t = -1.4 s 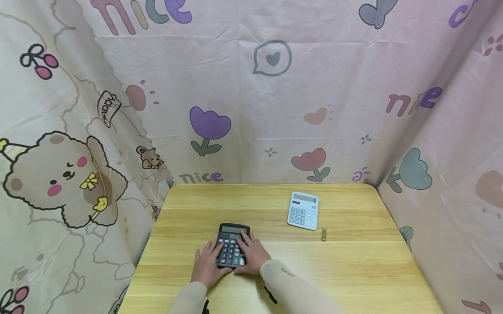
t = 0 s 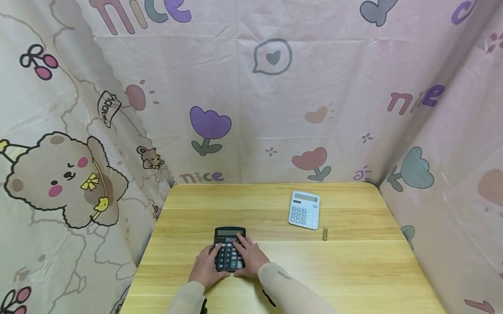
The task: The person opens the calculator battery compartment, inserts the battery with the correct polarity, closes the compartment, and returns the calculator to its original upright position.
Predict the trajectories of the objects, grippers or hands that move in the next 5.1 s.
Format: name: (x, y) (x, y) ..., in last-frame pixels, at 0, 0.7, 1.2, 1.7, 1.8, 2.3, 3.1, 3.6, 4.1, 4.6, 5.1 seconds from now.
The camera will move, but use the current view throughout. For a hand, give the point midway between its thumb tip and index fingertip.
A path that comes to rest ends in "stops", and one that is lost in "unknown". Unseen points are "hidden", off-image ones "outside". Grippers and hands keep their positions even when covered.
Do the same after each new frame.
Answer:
light blue calculator: (304, 210) (304, 210) (304, 210) (304, 210) (304, 210) (304, 210) (304, 210) (305, 210) (302, 212) (291, 219) (284, 229)
left hand: (219, 262) (219, 263) (220, 260) (226, 248) (228, 246) (241, 243) (257, 241) (268, 237) stops
right hand: (227, 261) (227, 261) (231, 256) (243, 244) (246, 242) (265, 234) (299, 220) (304, 221) (300, 223) (291, 232) (283, 240)

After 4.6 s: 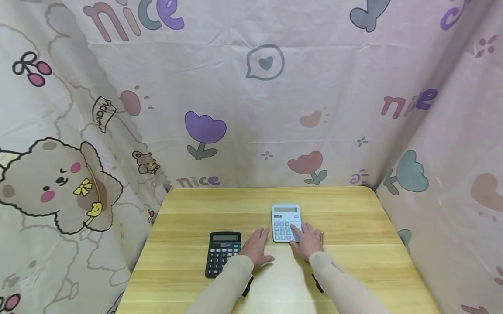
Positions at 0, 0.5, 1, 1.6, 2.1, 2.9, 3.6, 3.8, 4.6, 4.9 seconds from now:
light blue calculator: (287, 223) (279, 233) (277, 238) (276, 241) (276, 244) stops
left hand: (267, 246) (265, 245) (263, 242) (263, 240) (261, 239) (261, 237) (262, 235) (262, 235) (260, 238) (259, 239)
right hand: (287, 236) (279, 244) (277, 250) (275, 254) (276, 254) (280, 252) (282, 250) (283, 250) (286, 249) (286, 245)

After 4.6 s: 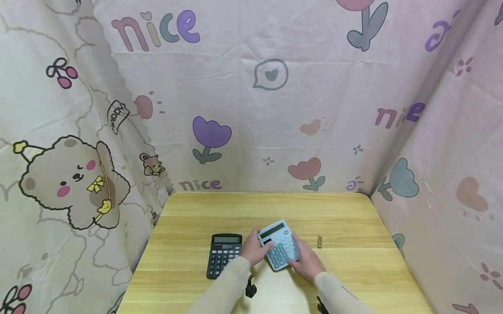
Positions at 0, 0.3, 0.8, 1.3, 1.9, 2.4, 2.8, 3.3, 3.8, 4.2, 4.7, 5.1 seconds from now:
light blue calculator: (279, 245) (279, 245) (280, 245) (281, 244) (280, 242) (279, 242) (279, 243) (280, 245) (280, 248) (281, 253) (281, 257) (281, 258)
left hand: (262, 238) (261, 239) (263, 238) (263, 236) (266, 239) (266, 243) (267, 245) (267, 247) (268, 253) (270, 258) (269, 262) (268, 265)
right hand: (286, 250) (287, 246) (287, 244) (285, 246) (286, 246) (286, 249) (286, 251) (287, 253) (287, 257) (286, 262) (286, 265) (285, 268)

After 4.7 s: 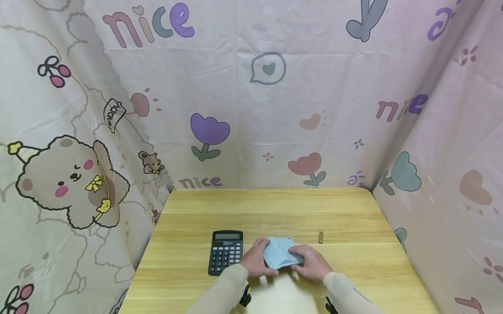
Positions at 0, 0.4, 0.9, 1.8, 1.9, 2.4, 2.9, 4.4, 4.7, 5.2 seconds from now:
right hand: (286, 262) (286, 264) (283, 267) (282, 270) (281, 270) (277, 265) unknown

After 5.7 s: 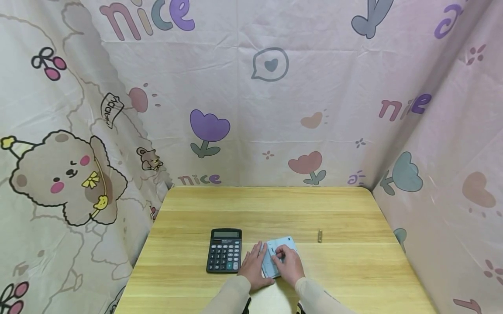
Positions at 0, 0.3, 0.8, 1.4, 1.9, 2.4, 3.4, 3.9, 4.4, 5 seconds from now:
light blue battery cover: (274, 256) (274, 256) (274, 256) (274, 255) (275, 254) (279, 250) (321, 241) (332, 245) stops
right hand: (269, 258) (268, 256) (268, 257) (270, 259) (270, 258) (277, 253) (320, 244) (332, 248) (335, 252) (334, 254)

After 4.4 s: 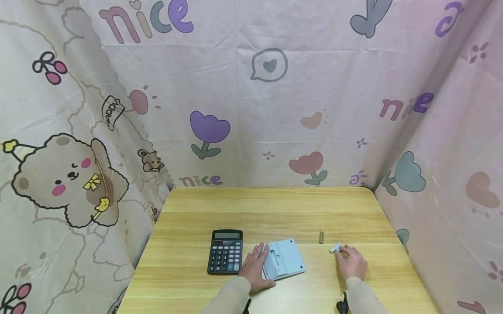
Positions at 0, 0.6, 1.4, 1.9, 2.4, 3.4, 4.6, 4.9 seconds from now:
right hand: (336, 252) (336, 254) (337, 253) (337, 247) (328, 239) (319, 239) (315, 239) (313, 238)

